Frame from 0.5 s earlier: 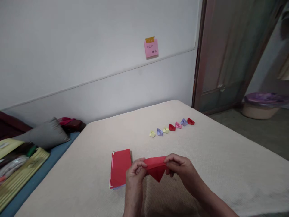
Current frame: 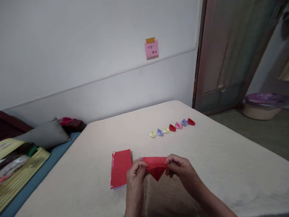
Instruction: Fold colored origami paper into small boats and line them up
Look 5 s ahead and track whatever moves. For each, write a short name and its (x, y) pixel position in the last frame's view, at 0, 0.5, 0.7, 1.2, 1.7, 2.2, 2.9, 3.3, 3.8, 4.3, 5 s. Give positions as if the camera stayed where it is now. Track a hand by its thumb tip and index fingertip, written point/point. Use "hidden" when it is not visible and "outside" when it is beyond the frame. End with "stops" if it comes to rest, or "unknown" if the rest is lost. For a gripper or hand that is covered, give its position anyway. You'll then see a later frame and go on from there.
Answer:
right hand: (167, 164)/(167, 165) (166, 164)/(166, 166) (167, 165)/(166, 167) (168, 166)/(166, 166) (165, 165)/(168, 167) (164, 165)/(167, 162) (163, 166)/(166, 171) (163, 164)/(170, 171) (166, 161)/(170, 169) (167, 159)/(168, 169) (161, 173)/(159, 167)

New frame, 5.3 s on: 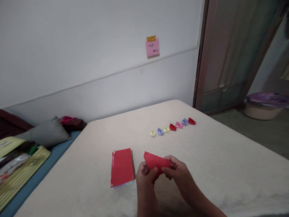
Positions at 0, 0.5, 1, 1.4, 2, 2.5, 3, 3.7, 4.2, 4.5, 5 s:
red origami paper: (156, 163) (157, 165) (157, 170) (158, 171) (156, 169) (160, 175) (160, 175) (160, 177) (157, 174) (160, 179) (159, 184)
left hand: (158, 168)/(155, 164) (157, 168)/(156, 163) (152, 165)/(152, 163) (149, 165)/(147, 164) (156, 167)/(156, 170) (158, 168)/(159, 172) (155, 168)/(151, 160) (155, 167)/(157, 164) (158, 170)/(160, 168) (156, 167)/(159, 169) (157, 167)/(154, 168)
right hand: (163, 169)/(163, 167) (163, 167)/(163, 168) (164, 168)/(158, 167) (166, 168)/(162, 168) (167, 170)/(163, 168) (160, 170)/(159, 174) (159, 169)/(156, 167) (157, 169)/(154, 168) (158, 170)/(155, 168) (158, 170)/(154, 169) (160, 177)/(155, 176)

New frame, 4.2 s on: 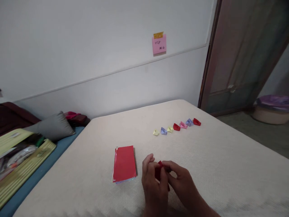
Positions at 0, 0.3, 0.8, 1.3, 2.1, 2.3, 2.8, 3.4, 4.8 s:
red origami paper: (161, 172) (163, 177) (162, 183) (157, 179) (171, 177) (167, 171) (166, 169) (167, 170) (171, 179)
left hand: (161, 169)/(163, 167) (160, 165)/(163, 167) (160, 165)/(157, 166) (150, 159)/(148, 169) (167, 173)/(171, 178) (165, 167)/(169, 173) (166, 166)/(168, 173) (167, 166)/(169, 173) (167, 172)/(169, 179)
right hand: (162, 169)/(158, 166) (162, 169)/(157, 167) (163, 175)/(159, 175) (163, 180)/(160, 176) (170, 161)/(168, 157) (171, 161)/(168, 157) (168, 164)/(165, 162) (169, 163)/(167, 162) (167, 164)/(170, 167)

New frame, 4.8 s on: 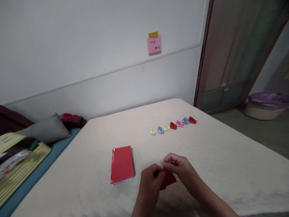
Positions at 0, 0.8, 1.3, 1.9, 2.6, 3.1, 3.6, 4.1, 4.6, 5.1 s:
red origami paper: (168, 177) (163, 169) (160, 169) (162, 169) (158, 162) (154, 163) (156, 167) (157, 167) (157, 164) (159, 166)
left hand: (164, 171)/(166, 177) (154, 172)/(158, 169) (152, 168)/(154, 161) (154, 171)/(156, 167) (152, 166)/(154, 158) (153, 166)/(154, 175) (149, 169)/(151, 175) (147, 177)/(155, 165) (158, 171)/(159, 171) (157, 164)/(153, 157)
right hand: (163, 163)/(167, 166) (168, 165)/(167, 166) (168, 171)/(164, 169) (169, 168)/(163, 167) (165, 166)/(159, 168) (161, 174)/(156, 172) (164, 168)/(160, 174) (165, 169)/(160, 174) (164, 168)/(162, 172) (165, 164)/(167, 161)

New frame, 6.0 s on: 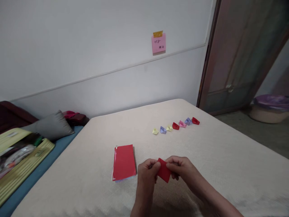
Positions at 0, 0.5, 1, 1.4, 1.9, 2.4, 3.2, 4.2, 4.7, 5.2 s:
red origami paper: (163, 170) (165, 162) (164, 164) (164, 161) (164, 161) (163, 162) (165, 158) (162, 159) (162, 164) (162, 165)
left hand: (160, 162)/(161, 167) (158, 167)/(157, 158) (160, 164)/(160, 160) (158, 164)/(160, 163) (160, 167)/(159, 164) (164, 165)/(164, 168) (165, 168)/(167, 163) (161, 164)/(160, 165) (159, 163)/(158, 166) (156, 163)/(158, 159)
right hand: (166, 163)/(166, 169) (170, 162)/(169, 157) (170, 163)/(167, 159) (171, 162)/(167, 161) (169, 163)/(170, 162) (167, 165)/(170, 161) (172, 160)/(174, 156) (166, 161)/(165, 162) (166, 163)/(166, 165) (169, 163)/(165, 165)

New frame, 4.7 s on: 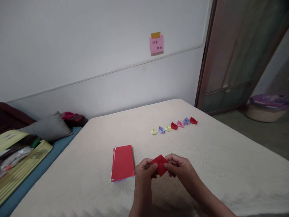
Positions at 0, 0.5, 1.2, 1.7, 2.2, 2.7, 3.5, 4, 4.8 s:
left hand: (157, 163)/(157, 166) (155, 163)/(156, 159) (158, 164)/(159, 165) (163, 168)/(161, 166) (158, 163)/(161, 169) (160, 166)/(162, 167) (159, 163)/(160, 168) (160, 164)/(161, 163) (159, 162)/(164, 161)
right hand: (164, 163)/(164, 165) (167, 163)/(163, 165) (170, 166)/(167, 163) (166, 165)/(168, 170) (167, 163)/(170, 169) (168, 159)/(169, 166) (165, 164)/(164, 164) (165, 164)/(167, 165) (166, 164)/(165, 173)

